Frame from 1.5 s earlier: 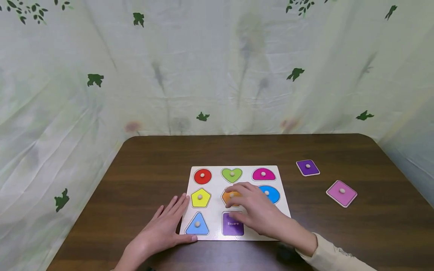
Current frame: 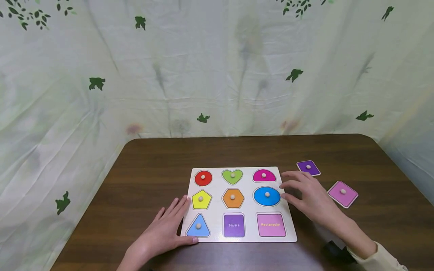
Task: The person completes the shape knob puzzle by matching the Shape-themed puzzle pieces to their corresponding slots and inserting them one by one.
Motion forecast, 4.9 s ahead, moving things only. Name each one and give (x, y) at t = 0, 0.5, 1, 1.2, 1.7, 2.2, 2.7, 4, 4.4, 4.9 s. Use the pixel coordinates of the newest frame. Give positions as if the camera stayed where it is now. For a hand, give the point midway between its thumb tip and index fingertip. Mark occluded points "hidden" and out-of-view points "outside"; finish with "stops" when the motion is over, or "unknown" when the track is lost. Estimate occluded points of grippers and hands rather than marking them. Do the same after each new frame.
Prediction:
right hand: (275, 193) (287, 184) (295, 176) (296, 173) (299, 167) (297, 164) (297, 166) (304, 168) (302, 168) (296, 171)

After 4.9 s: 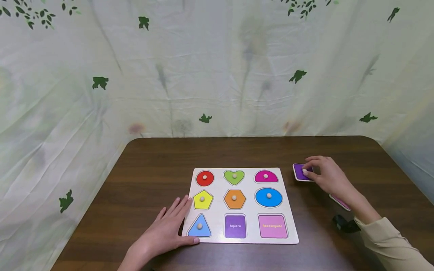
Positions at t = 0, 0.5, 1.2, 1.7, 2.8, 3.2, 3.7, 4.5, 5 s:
purple square puzzle piece: (304, 172) (296, 177) (278, 189) (268, 198) (246, 218) (240, 223) (236, 225) stops
right hand: (298, 172) (289, 177) (271, 190) (261, 200) (239, 220) (231, 223) (227, 225) (226, 227) (239, 217)

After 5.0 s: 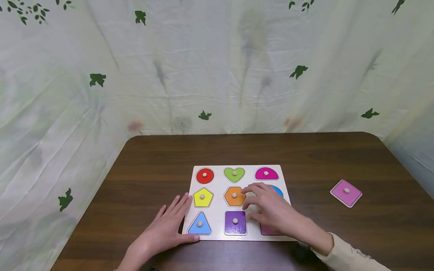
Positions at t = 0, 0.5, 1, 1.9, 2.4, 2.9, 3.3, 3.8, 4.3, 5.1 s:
pink rectangle puzzle piece: (347, 193) (347, 193) (347, 193) (347, 193) (347, 193) (346, 193) (345, 193) (339, 191) (330, 194) (322, 204)
right hand: (239, 214) (264, 206) (282, 200) (323, 191) (339, 191) (339, 191) (339, 192) (333, 190) (324, 194) (315, 204)

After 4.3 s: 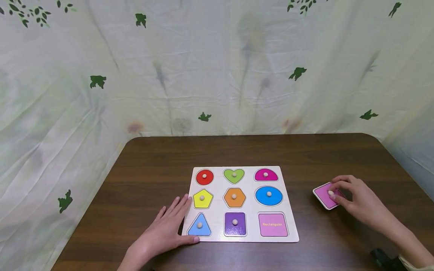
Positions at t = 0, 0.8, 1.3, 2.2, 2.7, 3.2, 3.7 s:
pink rectangle puzzle piece: (330, 195) (321, 204) (317, 211) (302, 218) (294, 221) (285, 222) hidden
right hand: (323, 195) (315, 205) (310, 211) (296, 218) (287, 222) (278, 223) unknown

